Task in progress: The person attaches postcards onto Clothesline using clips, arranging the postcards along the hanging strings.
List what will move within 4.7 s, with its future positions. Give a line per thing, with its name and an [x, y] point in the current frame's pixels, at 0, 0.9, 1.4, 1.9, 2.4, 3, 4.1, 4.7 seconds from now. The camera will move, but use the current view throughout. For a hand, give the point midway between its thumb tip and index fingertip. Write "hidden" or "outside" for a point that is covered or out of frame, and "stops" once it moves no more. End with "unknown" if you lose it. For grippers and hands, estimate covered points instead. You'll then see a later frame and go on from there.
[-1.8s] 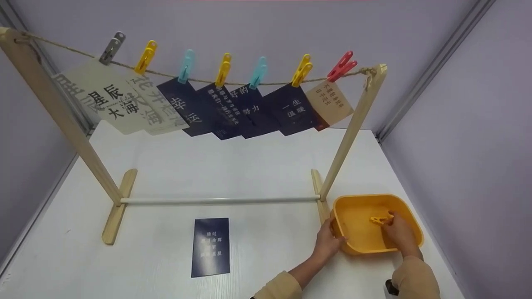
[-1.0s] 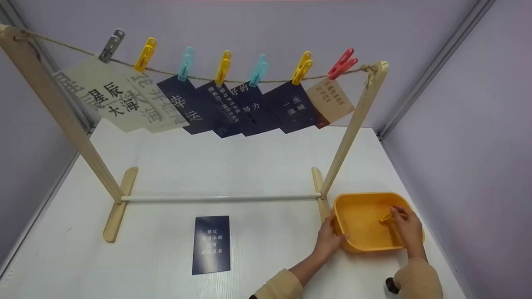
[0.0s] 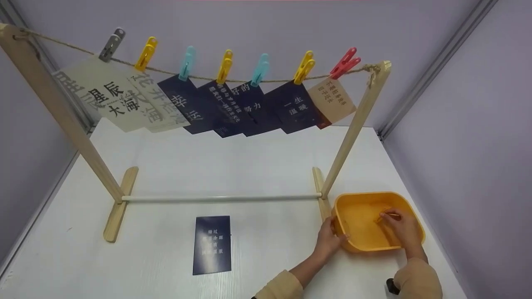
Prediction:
navy postcard with four lines of white text: [212, 245] [212, 245] [212, 245] [212, 245] [212, 245] [211, 245] [206, 217] [175, 178]
yellow clothespin: [383, 217] [387, 211] [387, 211] [390, 212] [382, 209] [313, 203] [279, 202] [234, 168]
left hand: [342, 227] [341, 226] [341, 227] [337, 228] [255, 220] [209, 237] [190, 206] [156, 173]
right hand: [382, 213] [387, 209] [387, 210] [390, 210] [382, 208] [317, 204] [281, 202] [240, 166]

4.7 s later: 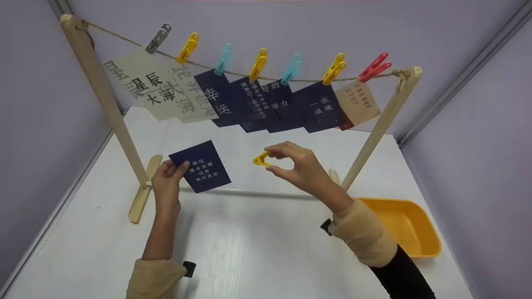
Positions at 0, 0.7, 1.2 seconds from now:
navy postcard with four lines of white text: [200, 167] [154, 116] [126, 86]
yellow clothespin: [262, 159] [193, 90] [138, 27]
left hand: [183, 161] [131, 111] [99, 83]
right hand: [265, 159] [198, 90] [149, 27]

